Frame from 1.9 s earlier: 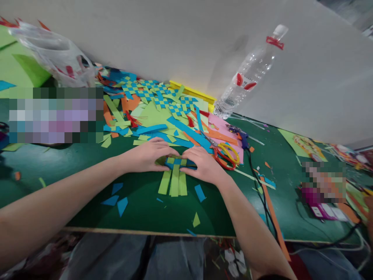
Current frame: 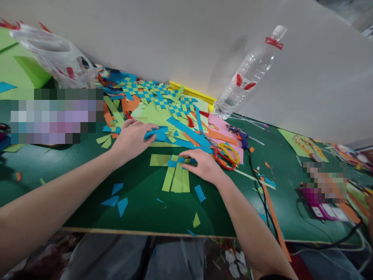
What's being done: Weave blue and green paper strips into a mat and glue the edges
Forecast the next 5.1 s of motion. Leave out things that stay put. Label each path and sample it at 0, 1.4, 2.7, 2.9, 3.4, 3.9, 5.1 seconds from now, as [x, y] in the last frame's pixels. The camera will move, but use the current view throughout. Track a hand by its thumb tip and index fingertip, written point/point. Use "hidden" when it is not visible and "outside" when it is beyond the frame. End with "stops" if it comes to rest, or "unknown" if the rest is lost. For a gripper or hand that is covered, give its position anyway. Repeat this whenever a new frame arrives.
blue paper strip: [156, 133] [168, 146] [165, 143] [165, 144] [161, 143] [162, 143] [164, 146]
left hand: [156, 135]/[157, 129] [166, 147]/[171, 135] [165, 141]/[165, 141] [165, 142]/[165, 141] [161, 141]/[165, 141] [166, 144]/[167, 144] [164, 146]/[162, 149]

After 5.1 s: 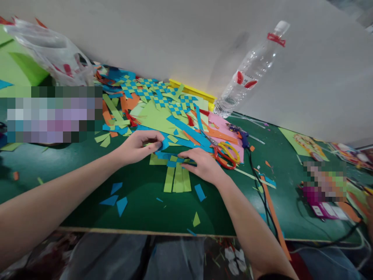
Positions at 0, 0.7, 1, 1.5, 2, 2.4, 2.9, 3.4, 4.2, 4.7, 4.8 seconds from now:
blue paper strip: [164, 145] [169, 157] [169, 162] [170, 162] [173, 154] [178, 155] [183, 162] [183, 162] [182, 162] [174, 157] [176, 155]
left hand: [163, 144]/[162, 148] [167, 155]/[168, 159] [165, 159]/[166, 164] [166, 160]/[166, 164] [167, 150]/[168, 154] [166, 147]/[173, 147] [163, 172]/[163, 156] [162, 167]/[163, 158] [169, 160]/[166, 158] [170, 165]/[173, 156] [170, 163]/[173, 156]
right hand: [181, 165]/[177, 157] [182, 163]/[178, 155] [183, 163]/[179, 155] [181, 160]/[179, 152] [180, 163]/[181, 155] [179, 167]/[180, 155] [178, 169]/[177, 154] [180, 168]/[176, 158] [182, 164]/[173, 156] [177, 168]/[172, 164] [175, 171]/[172, 163]

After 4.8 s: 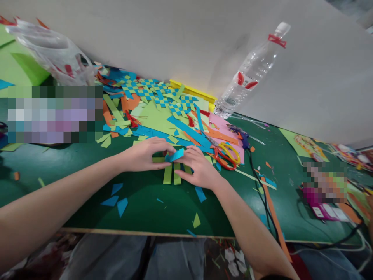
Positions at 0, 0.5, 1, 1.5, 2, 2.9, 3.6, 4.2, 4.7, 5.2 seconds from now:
blue paper strip: [177, 156] [175, 155] [168, 156] [153, 150] [153, 151] [168, 149] [179, 159] stops
left hand: [170, 163]/[173, 157] [169, 162]/[172, 155] [168, 163]/[167, 160] [167, 155]/[164, 155] [167, 155]/[170, 154] [169, 159]/[175, 145] unknown
right hand: [175, 171]/[172, 163] [167, 180]/[170, 164] [164, 174]/[168, 161] [161, 174]/[167, 157] [163, 179]/[168, 159] stops

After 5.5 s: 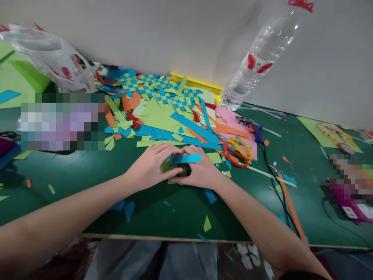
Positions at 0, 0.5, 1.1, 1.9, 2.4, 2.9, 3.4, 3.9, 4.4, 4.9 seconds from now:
blue paper strip: [186, 159] [178, 154] [178, 155] [181, 155] [162, 146] [165, 150] [186, 164] [188, 165] stops
left hand: [180, 166]/[181, 154] [168, 162]/[178, 151] [167, 163]/[172, 158] [174, 161]/[173, 157] [173, 159]/[170, 159] [174, 161]/[171, 151] [178, 171]/[175, 163] [175, 167]/[164, 175] [175, 166]/[182, 163] [176, 171]/[182, 168]
right hand: [170, 182]/[174, 160] [171, 176]/[174, 160] [174, 166]/[176, 163] [175, 168]/[178, 161] [176, 168]/[177, 166] [182, 161]/[175, 158] [189, 159]/[176, 154] [191, 153]/[186, 134] [196, 151]/[187, 151] [193, 165]/[187, 152]

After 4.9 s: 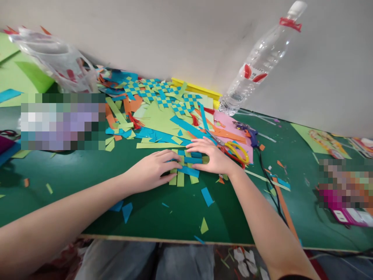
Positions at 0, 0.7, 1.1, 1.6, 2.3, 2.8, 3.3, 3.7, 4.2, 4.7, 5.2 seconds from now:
blue paper strip: [187, 170] [186, 171] [184, 169] [184, 169] [182, 169] [185, 158] [183, 159] [183, 159] [183, 161] [181, 157] [182, 167]
left hand: [175, 173]/[181, 170] [175, 170]/[177, 170] [173, 166]/[174, 168] [174, 165]/[173, 167] [178, 171]/[179, 163] [177, 166]/[176, 162] [175, 167]/[176, 162] [176, 167]/[176, 162] [176, 168]/[177, 162] [175, 166]/[176, 162] [176, 171]/[176, 168]
right hand: [192, 167]/[186, 154] [188, 165]/[184, 157] [189, 164]/[184, 159] [192, 166]/[184, 161] [188, 173]/[184, 160] [191, 157]/[187, 153] [182, 173]/[179, 152] [181, 175]/[178, 150] [178, 185]/[178, 161] [181, 169]/[179, 161] [183, 160]/[180, 155]

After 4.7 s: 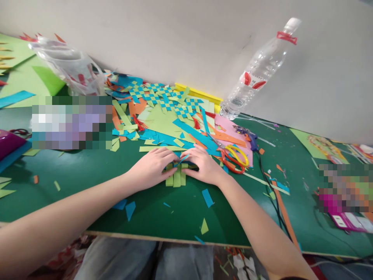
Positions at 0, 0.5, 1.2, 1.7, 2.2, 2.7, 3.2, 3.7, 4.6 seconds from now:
blue paper strip: [182, 159] [184, 168] [184, 170] [181, 169] stops
left hand: [176, 167]/[177, 164] [177, 172]/[178, 169] [177, 171]/[177, 169] [177, 172]/[179, 152] [178, 174]/[181, 154] [173, 172]/[177, 149] [165, 172]/[175, 149] [166, 171]/[173, 151] [167, 170]/[173, 153]
right hand: [182, 171]/[181, 162] [185, 161]/[182, 157] [193, 159]/[186, 167] [188, 177]/[183, 153] [187, 175]/[182, 154] [189, 170]/[183, 153] [182, 177]/[181, 153] [182, 178]/[180, 154] [183, 179]/[184, 153]

